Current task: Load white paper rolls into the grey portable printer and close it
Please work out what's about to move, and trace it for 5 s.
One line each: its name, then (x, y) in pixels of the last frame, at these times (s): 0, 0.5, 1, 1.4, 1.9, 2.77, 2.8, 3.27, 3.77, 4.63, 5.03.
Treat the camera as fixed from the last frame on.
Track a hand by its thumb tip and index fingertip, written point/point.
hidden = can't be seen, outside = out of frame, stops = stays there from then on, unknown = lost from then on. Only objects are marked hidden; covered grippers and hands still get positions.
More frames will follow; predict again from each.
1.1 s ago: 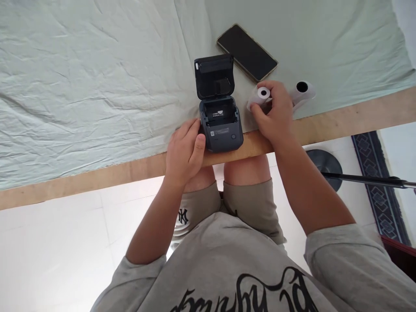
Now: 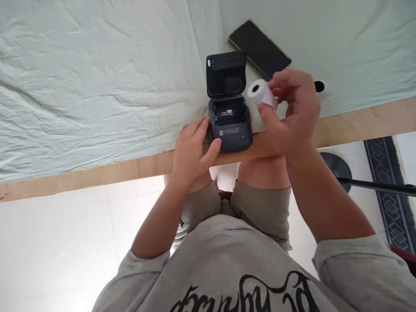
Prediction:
grey portable printer: (229, 117) (228, 122) (230, 116) (231, 117) (233, 121) (235, 127) (236, 128) (233, 127) (231, 120) stops
small white paper roll: (263, 95) (225, 113) (232, 122) (232, 123) (235, 131) (235, 131) (235, 131) (234, 132) (233, 131) (234, 131) (236, 128)
left hand: (219, 137)/(212, 118) (219, 139)/(213, 119) (222, 138)/(215, 119) (231, 69)/(214, 45) (234, 46)/(242, 60) (263, 81)/(252, 94) (263, 82)/(252, 94) (263, 80)/(255, 88) (205, 120)/(210, 113) (234, 154)/(213, 113) (236, 154)/(212, 113)
right hand: (258, 107)/(264, 82) (234, 110)/(228, 114) (237, 147)/(227, 141) (240, 148)/(230, 143) (241, 147)/(229, 143) (243, 148)/(229, 142) (243, 148)/(229, 142) (244, 147)/(231, 143) (243, 146)/(232, 143) (240, 138)/(248, 111) (248, 134)/(253, 111)

